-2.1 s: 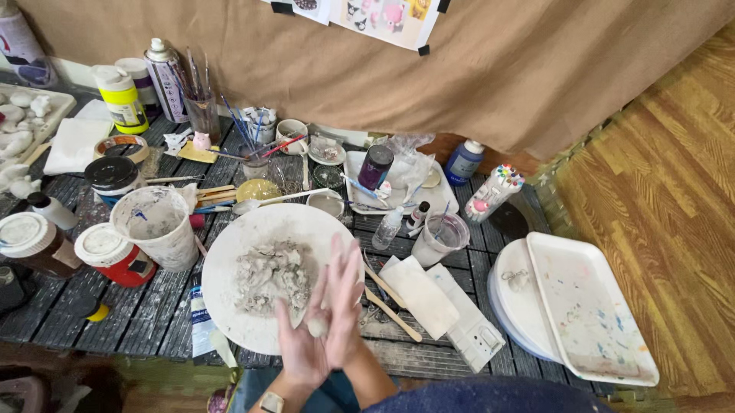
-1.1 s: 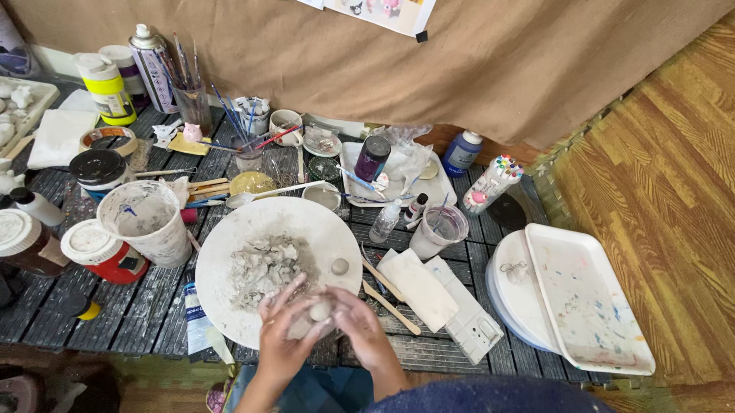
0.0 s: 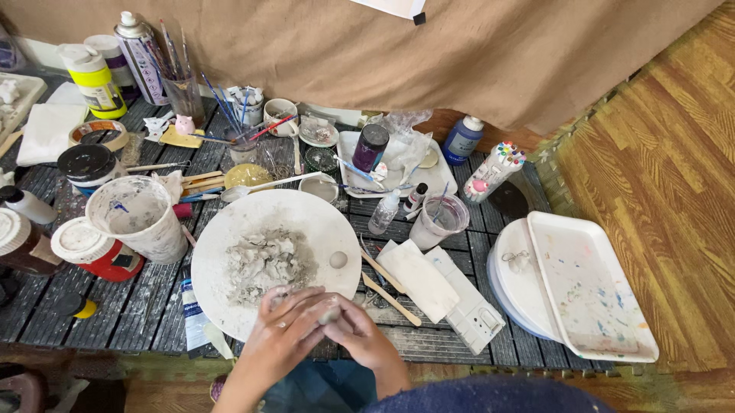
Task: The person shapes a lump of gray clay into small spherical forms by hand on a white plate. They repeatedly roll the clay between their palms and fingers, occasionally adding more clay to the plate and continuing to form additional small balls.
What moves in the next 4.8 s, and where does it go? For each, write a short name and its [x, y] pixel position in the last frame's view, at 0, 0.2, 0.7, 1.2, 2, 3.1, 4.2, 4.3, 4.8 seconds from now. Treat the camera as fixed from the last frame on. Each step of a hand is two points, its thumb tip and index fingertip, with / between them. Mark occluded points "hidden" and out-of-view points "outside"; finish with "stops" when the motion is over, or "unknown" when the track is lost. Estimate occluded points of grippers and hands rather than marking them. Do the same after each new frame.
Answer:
gray clay ball: [328, 314] [324, 315] [325, 319] [323, 321] [314, 307] [321, 315] [324, 313] stops
left hand: [327, 333]/[333, 304] [327, 329]/[323, 297] [329, 334]/[329, 296] [335, 333]/[318, 296] [319, 319]/[307, 283] [331, 323]/[325, 294] [328, 324]/[310, 294] [323, 323]/[311, 300] [332, 326]/[329, 294]
right hand: [331, 318]/[318, 302] [340, 304]/[320, 299] [332, 315]/[321, 307] [341, 308]/[312, 309] [316, 326]/[319, 296] [330, 317]/[322, 302] [320, 322]/[316, 303] [321, 322]/[318, 301] [326, 318]/[319, 303]

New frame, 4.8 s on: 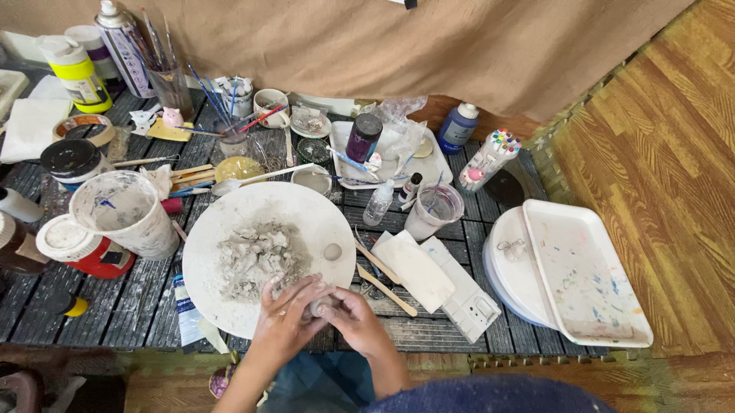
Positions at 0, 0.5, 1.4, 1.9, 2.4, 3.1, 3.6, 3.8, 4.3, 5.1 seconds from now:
gray clay ball: [322, 305] [325, 309] [347, 271] [345, 269] [339, 268] [336, 272] [333, 273] [336, 275] stops
gray clay ball: [332, 251] [332, 251] [332, 251] [334, 248] [328, 255] [322, 268] [318, 270] [320, 270] [319, 270] [317, 263]
left hand: [327, 320]/[323, 289] [332, 326]/[323, 285] [338, 303]/[332, 260] [324, 261]/[333, 241] [320, 267]/[328, 247] [321, 280]/[321, 258] [320, 283]/[317, 264] [321, 282]/[319, 253] [320, 280]/[320, 259] [314, 278]/[316, 248]
right hand: [321, 312]/[314, 297] [335, 304]/[319, 299] [342, 282]/[351, 267] [335, 282]/[354, 258] [337, 279]/[350, 261] [334, 285]/[345, 262] [333, 286]/[342, 259] [335, 282]/[346, 257] [338, 277]/[338, 261] [333, 287]/[342, 271]

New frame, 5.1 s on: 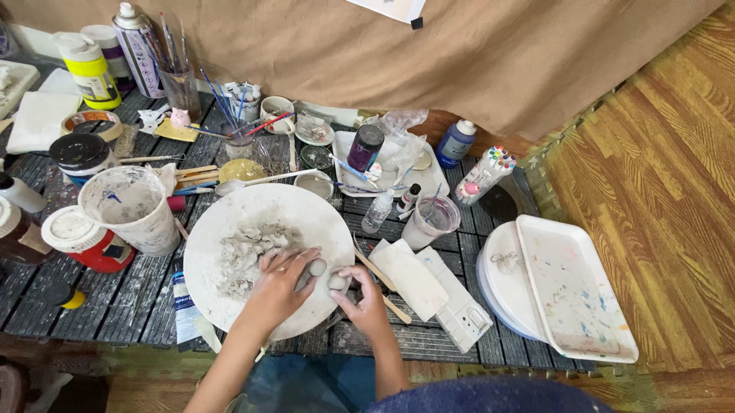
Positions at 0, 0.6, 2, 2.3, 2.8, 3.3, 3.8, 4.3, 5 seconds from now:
gray clay ball: [338, 281] [359, 277] [328, 301] [325, 305] [323, 310] [321, 306] [329, 303] [327, 311] [315, 309]
left hand: [313, 282]/[317, 253] [318, 289]/[316, 252] [331, 318]/[326, 288] [332, 318]/[326, 288] [325, 320]/[325, 289] [326, 319]/[312, 283] [332, 324]/[321, 286] [331, 324]/[316, 291] [321, 324]/[311, 290]
right hand: [331, 292]/[340, 277] [354, 279]/[357, 271] [339, 291]/[317, 286] [339, 296]/[316, 291] [337, 301]/[318, 290] [341, 295]/[315, 289] [343, 304]/[327, 283] [344, 313]/[316, 296] [331, 307]/[323, 290]

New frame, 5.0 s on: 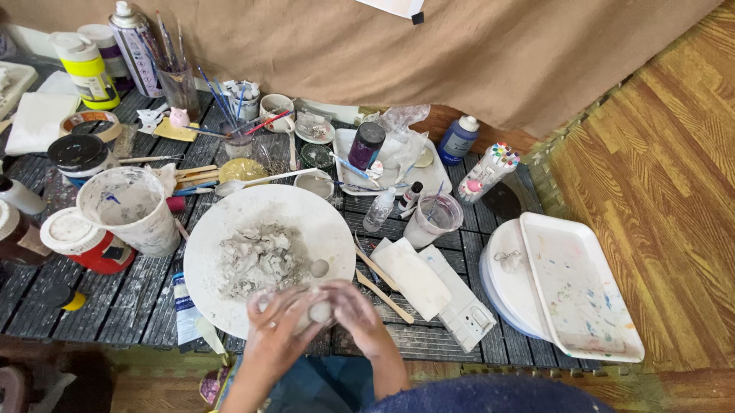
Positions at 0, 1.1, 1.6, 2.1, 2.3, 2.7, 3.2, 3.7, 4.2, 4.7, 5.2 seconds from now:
gray clay ball: [320, 311] hidden [290, 319] [301, 321] [299, 320] [315, 337] [309, 334] [309, 335] [312, 346] [317, 345] [316, 338]
left hand: [326, 325]/[316, 291] [297, 336]/[260, 289] [284, 341]/[270, 326] [287, 350]/[265, 313] [288, 351]/[267, 313] [307, 362]/[294, 324] [316, 346]/[288, 312] [317, 352]/[289, 308] [320, 360]/[296, 317] [324, 356]/[299, 323] [323, 348]/[293, 316]
right hand: [336, 309]/[328, 291] [270, 281]/[268, 260] [293, 334]/[303, 302] [293, 332]/[302, 304] [289, 333]/[303, 303] [297, 354]/[316, 324] [313, 344]/[316, 320] [329, 332]/[322, 321] [334, 335]/[309, 328] [335, 326]/[310, 323] [336, 328]/[308, 325]

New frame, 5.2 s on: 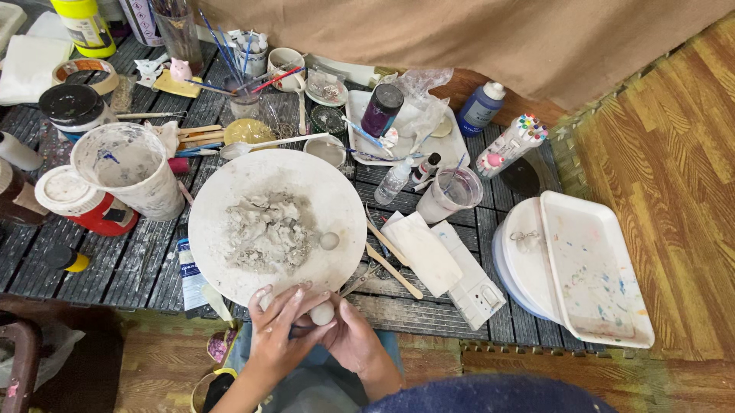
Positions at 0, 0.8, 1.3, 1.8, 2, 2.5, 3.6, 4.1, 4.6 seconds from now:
gray clay ball: [322, 313] [346, 259] [355, 243] [350, 259] [346, 262] [340, 260] [330, 249] stops
gray clay ball: [328, 240] [328, 240] [333, 231] [331, 258] [327, 260] [321, 263] [311, 250] stops
left hand: [328, 323]/[299, 292] [322, 258]/[333, 227] [333, 242]/[336, 218] [329, 273]/[329, 246] [326, 275]/[323, 250] [322, 281]/[314, 252] [313, 270]/[305, 242] stops
right hand: [342, 303]/[314, 299] [343, 268]/[353, 247] [349, 255]/[359, 229] [346, 271]/[357, 250] [343, 277]/[354, 257] [340, 272]/[347, 247] [328, 258]/[327, 233] stops

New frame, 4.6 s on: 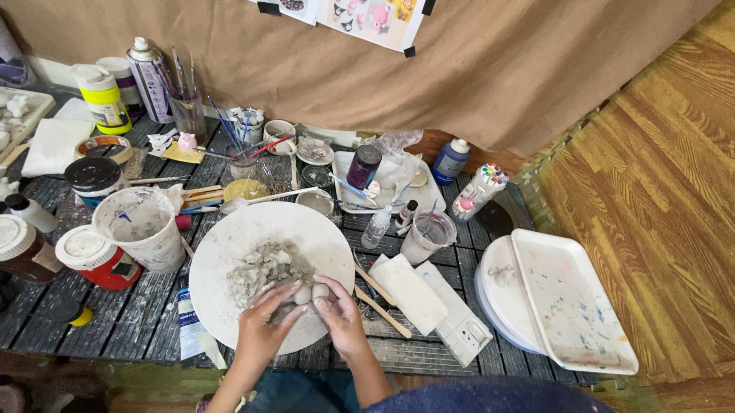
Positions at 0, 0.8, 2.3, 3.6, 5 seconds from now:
gray clay ball: [320, 293] [320, 292] [313, 303] [339, 280] [339, 280]
gray clay ball: [303, 295] [302, 295] [297, 294] [288, 302] [289, 300]
right hand: [315, 301]/[315, 278] [315, 303]/[317, 273] [316, 309]/[314, 290] [367, 283]/[373, 274] [381, 277]/[384, 267]

